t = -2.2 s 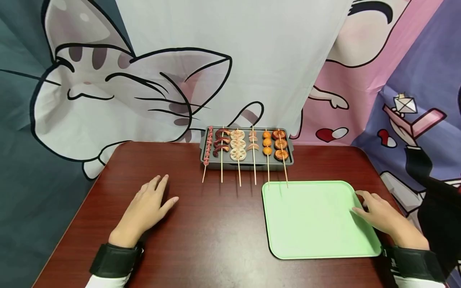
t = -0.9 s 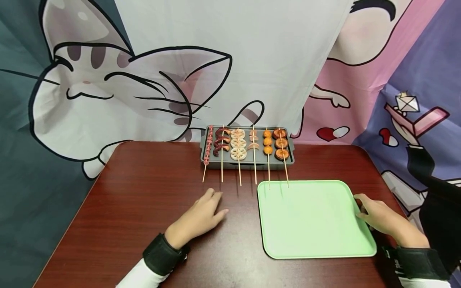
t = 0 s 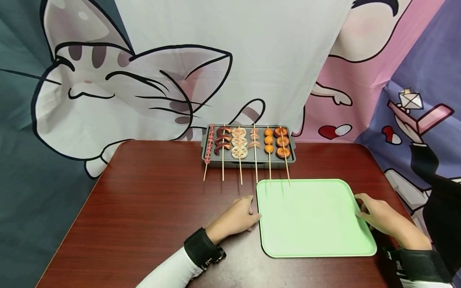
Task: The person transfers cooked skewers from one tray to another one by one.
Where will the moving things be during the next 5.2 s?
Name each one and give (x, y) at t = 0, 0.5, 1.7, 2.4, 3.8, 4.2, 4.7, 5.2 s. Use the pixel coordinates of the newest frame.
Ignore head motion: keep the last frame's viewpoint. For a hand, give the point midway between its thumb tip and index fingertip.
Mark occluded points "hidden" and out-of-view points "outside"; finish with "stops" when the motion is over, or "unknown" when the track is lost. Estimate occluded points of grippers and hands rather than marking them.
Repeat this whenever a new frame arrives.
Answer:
light green plastic tray: (315, 217) (310, 216) (290, 215) (270, 213) (250, 209) stops
left hand: (251, 203) (253, 209) (233, 207) (215, 204) (198, 197) stops
right hand: (350, 206) (346, 206) (326, 206) (308, 203) (291, 200) (290, 199) (290, 199) (290, 191)

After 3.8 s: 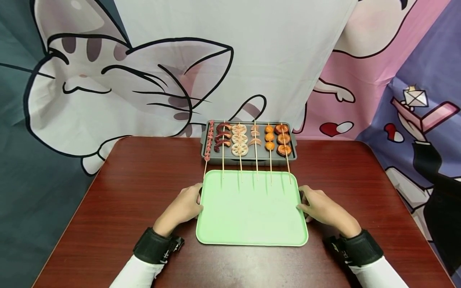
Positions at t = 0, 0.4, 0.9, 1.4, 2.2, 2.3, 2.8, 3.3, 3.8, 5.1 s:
right hand: (291, 199) (291, 197) (291, 197) (291, 190) (283, 172) (282, 172) (279, 171) (280, 172) (281, 172) (283, 187)

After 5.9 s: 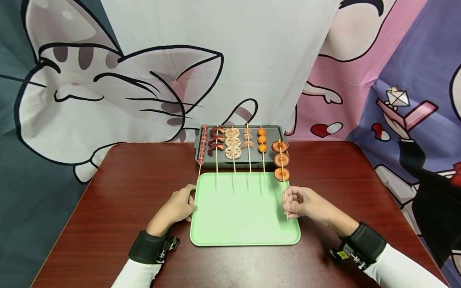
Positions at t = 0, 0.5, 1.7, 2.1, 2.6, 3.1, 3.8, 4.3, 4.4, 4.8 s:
brown mushroom skewer: (282, 160) (282, 170) (284, 193) (283, 196) stops
right hand: (278, 206) (280, 218) (286, 243) (287, 246) (288, 247) (289, 244) (279, 204) (272, 184) (271, 181) (263, 177)

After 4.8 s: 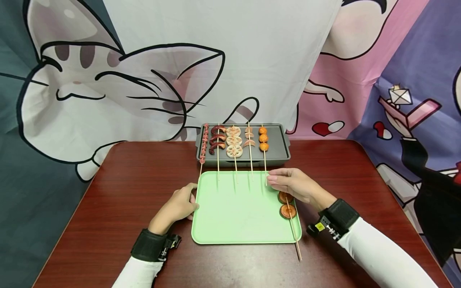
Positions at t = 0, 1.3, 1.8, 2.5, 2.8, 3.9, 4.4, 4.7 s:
orange meatball skewer: (263, 138) (262, 138) (262, 138) (262, 139) (264, 144) (269, 161) (269, 172) (267, 180)
right hand: (265, 176) (257, 173) (260, 172) (262, 179) (263, 188) (270, 214) (271, 228) (271, 236)

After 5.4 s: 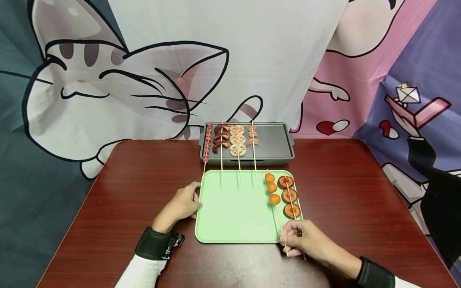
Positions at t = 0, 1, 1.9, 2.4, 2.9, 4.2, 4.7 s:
right hand: (276, 242) (276, 243) (278, 249) (278, 250) (280, 228) (253, 174) (250, 170)

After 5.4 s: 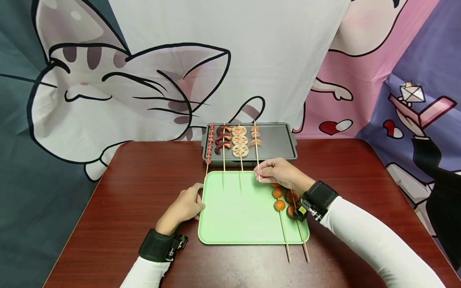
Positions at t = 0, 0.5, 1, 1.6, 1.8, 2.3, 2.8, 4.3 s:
pale pink shrimp skewer: (256, 136) (256, 134) (257, 142) (259, 154) (261, 159) (261, 169) (264, 183) (264, 193)
right hand: (251, 172) (252, 173) (255, 187) (259, 204) (260, 211) (260, 225) (265, 239) (267, 244)

